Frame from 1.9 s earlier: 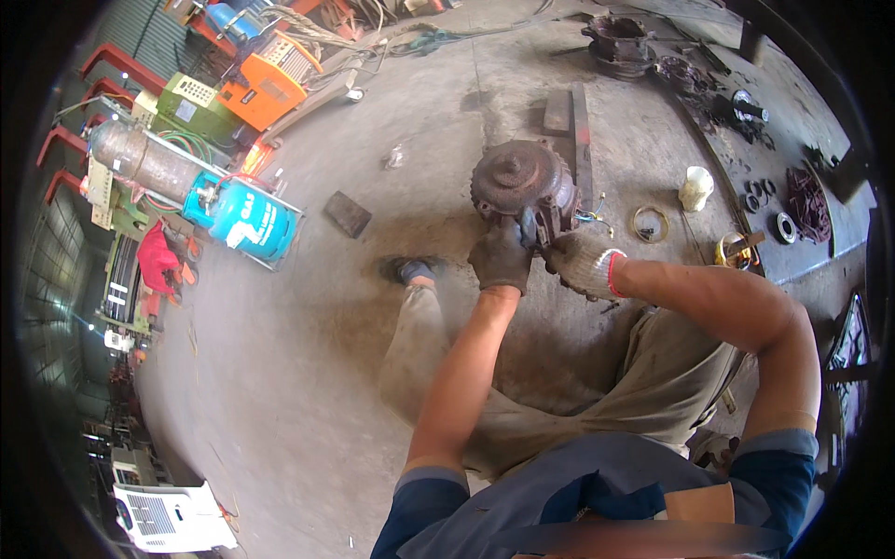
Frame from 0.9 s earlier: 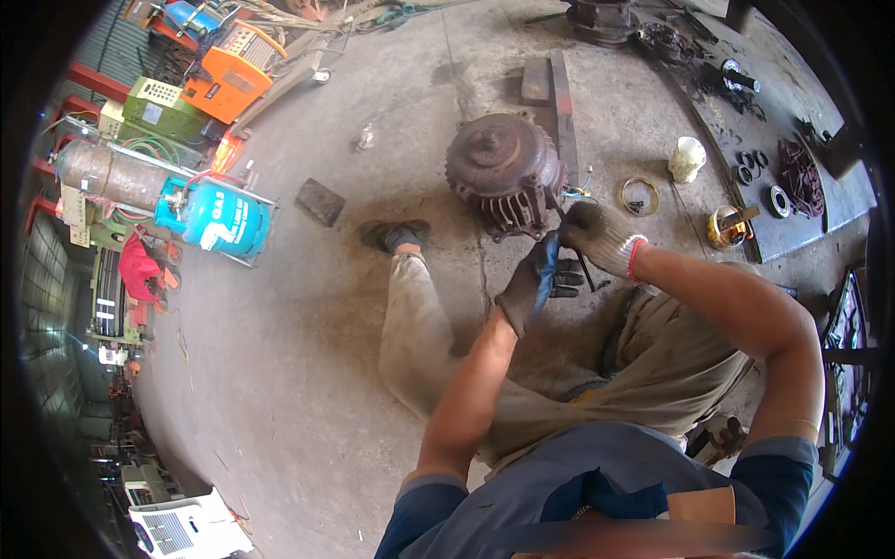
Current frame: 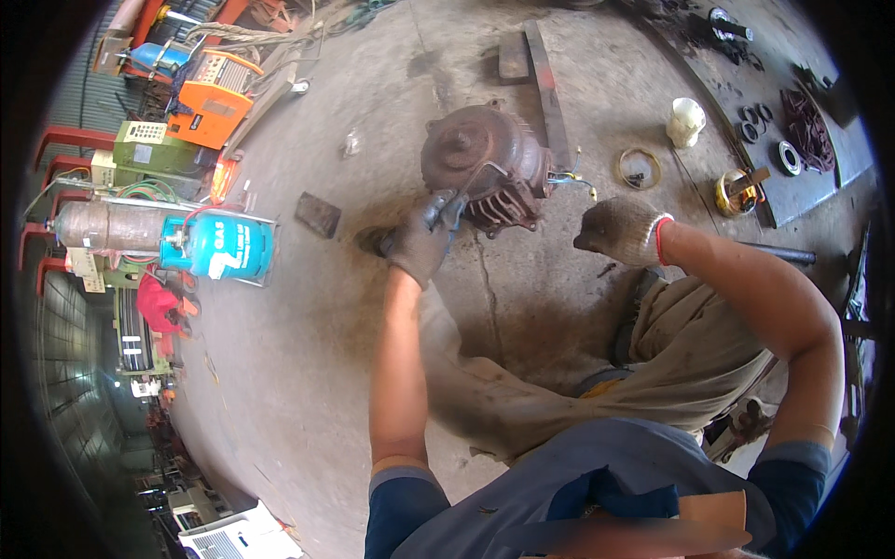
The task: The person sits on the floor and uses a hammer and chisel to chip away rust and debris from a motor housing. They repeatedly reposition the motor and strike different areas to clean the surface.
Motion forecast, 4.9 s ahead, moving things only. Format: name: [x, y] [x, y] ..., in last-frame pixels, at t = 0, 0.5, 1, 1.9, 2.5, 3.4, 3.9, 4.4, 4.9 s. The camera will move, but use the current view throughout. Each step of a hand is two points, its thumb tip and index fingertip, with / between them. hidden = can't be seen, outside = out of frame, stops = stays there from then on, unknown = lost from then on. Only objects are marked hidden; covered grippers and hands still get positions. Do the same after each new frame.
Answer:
rusty finned motor housing: [484, 164] [484, 164] [484, 164] [484, 164] [484, 164] [484, 164] [484, 164] [501, 170] [499, 173]
left hand: [453, 205]/[460, 196] [458, 199]/[453, 192] [465, 205]/[460, 195] [470, 203]/[468, 205] [469, 189]/[456, 204] [447, 209]/[440, 211] [403, 195]/[369, 199] [522, 110]/[485, 107] [508, 108]/[491, 109]
right hand: [576, 245]/[591, 237] [587, 266]/[602, 257] [589, 275]/[603, 266] [590, 257]/[604, 243] [486, 202]/[480, 191] [471, 178]/[445, 192] [478, 187]/[429, 194] [429, 245]/[418, 234] [437, 232]/[414, 229]

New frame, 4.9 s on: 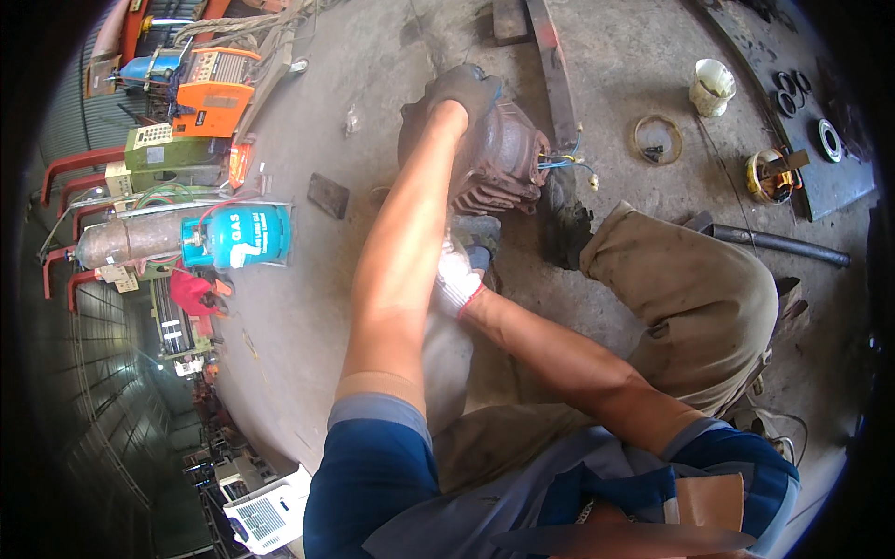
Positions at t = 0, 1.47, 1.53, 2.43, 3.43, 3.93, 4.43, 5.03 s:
rusty finned motor housing: [492, 154] [489, 160] [489, 159] [468, 146] stops
L-shaped metal hex key: hidden [453, 213] [454, 212] [450, 193] [452, 197] [460, 186] [449, 179] [460, 176]
wooden-handled hammer: [699, 225] [699, 225] [699, 225] [699, 225] [699, 225] [699, 225] [696, 242] [710, 22]
left hand: [494, 81]/[477, 82] [492, 83]/[475, 82] [493, 83]/[477, 82] [374, 147]/[352, 123] [397, 202]/[388, 192] [448, 203]/[450, 207] [440, 202]/[438, 222] [453, 197]/[447, 200]
right hand: [423, 229]/[402, 225] [433, 242]/[420, 245] [437, 236]/[424, 243] [453, 185]/[413, 218] [431, 218]/[429, 225] [673, 154]/[684, 152] [702, 278]/[714, 270] [747, 105]/[756, 78]

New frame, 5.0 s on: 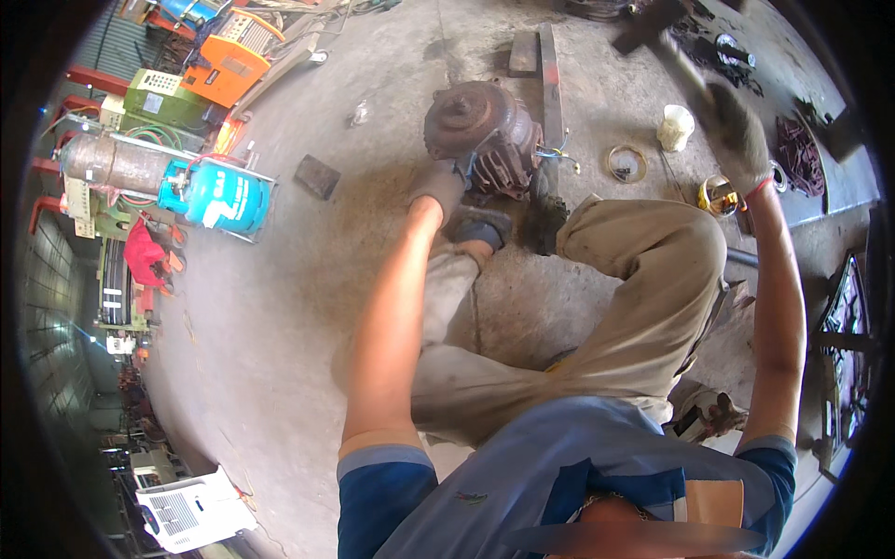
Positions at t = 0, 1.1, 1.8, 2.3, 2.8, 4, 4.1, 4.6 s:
L-shaped metal hex key: [473, 151] [486, 148] [489, 148] [488, 147] [486, 148] [486, 147] stops
wooden-handled hammer: [674, 59] [522, 100] [517, 90] [512, 63] [571, 96] [515, 73] [523, 110] [520, 115]
right hand: [692, 105]/[701, 93] [541, 135]/[540, 109] [534, 121]/[530, 96] [537, 105]/[535, 71] [525, 66]/[498, 16] [532, 110]/[521, 73] [533, 129]/[528, 99] [534, 134]/[531, 108]

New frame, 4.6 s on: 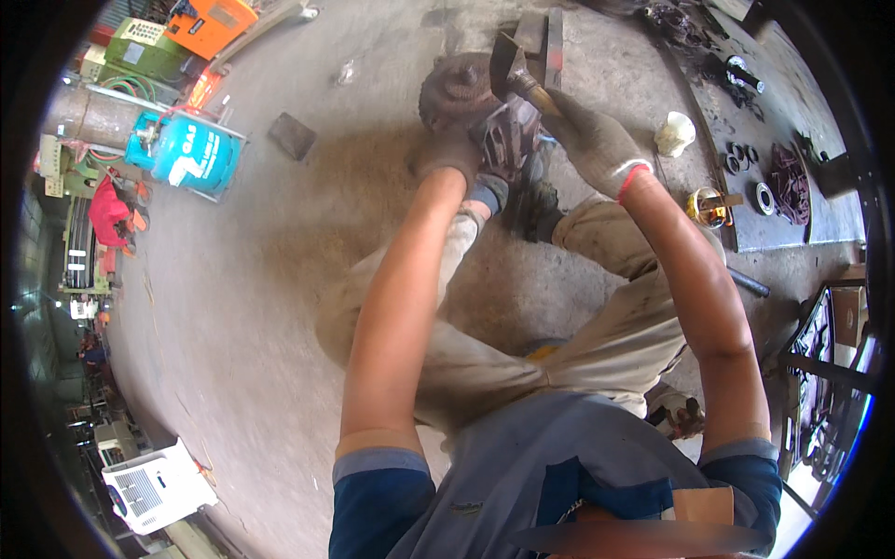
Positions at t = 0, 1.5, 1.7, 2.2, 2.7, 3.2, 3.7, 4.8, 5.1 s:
rusty finned motor housing: [475, 109] [492, 107] [493, 107] [492, 106] [493, 106] [490, 106] [493, 106] [500, 98] [499, 91]
L-shaped metal hex key: [491, 119] [439, 58] [439, 57] [440, 56] [441, 56] [439, 57] [440, 56] [456, 52] [458, 48]
wooden-handled hammer: [537, 96] [565, 29] [534, 59] [545, 16] [562, 37] [534, 106] [538, 49] [558, 94] [561, 108]
left hand: [465, 145]/[458, 143] [442, 68]/[436, 88] [442, 68]/[437, 87] [443, 67]/[439, 87] [443, 67]/[437, 86] [442, 65]/[437, 85] [443, 68]/[438, 87] [455, 70]/[450, 78] [455, 72]/[452, 76]
right hand: [549, 118]/[548, 91] [570, 73]/[568, 44] [552, 97]/[543, 66] [562, 70]/[558, 31] [570, 89]/[562, 44] [550, 104]/[547, 68] [553, 88]/[552, 51] [577, 125]/[569, 97] [584, 119]/[576, 96]

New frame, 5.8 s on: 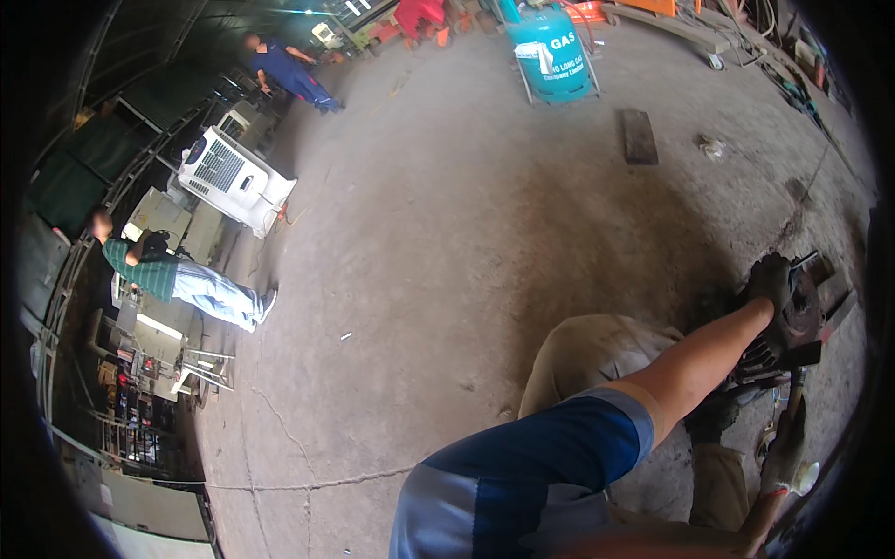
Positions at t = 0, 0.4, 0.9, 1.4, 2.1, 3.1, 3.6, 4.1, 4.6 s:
right hand: [788, 415]/[800, 394] [785, 416]/[796, 397] [784, 415]/[794, 398] [787, 412]/[795, 396] [786, 409]/[791, 396] [790, 414]/[785, 404] [791, 415]/[786, 405] [790, 414]/[790, 403] [789, 416]/[794, 404]

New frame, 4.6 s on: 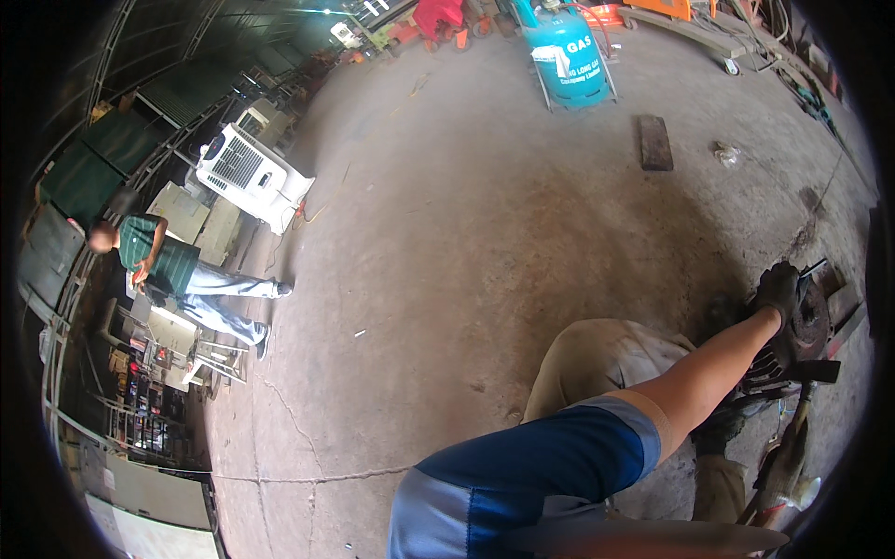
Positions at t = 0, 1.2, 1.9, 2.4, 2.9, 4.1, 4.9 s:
right hand: [794, 429]/[800, 417] [793, 428]/[796, 417] [790, 434]/[794, 421] [797, 428]/[798, 417] [799, 425]/[801, 416] [801, 425]/[813, 406] [807, 423]/[814, 405]

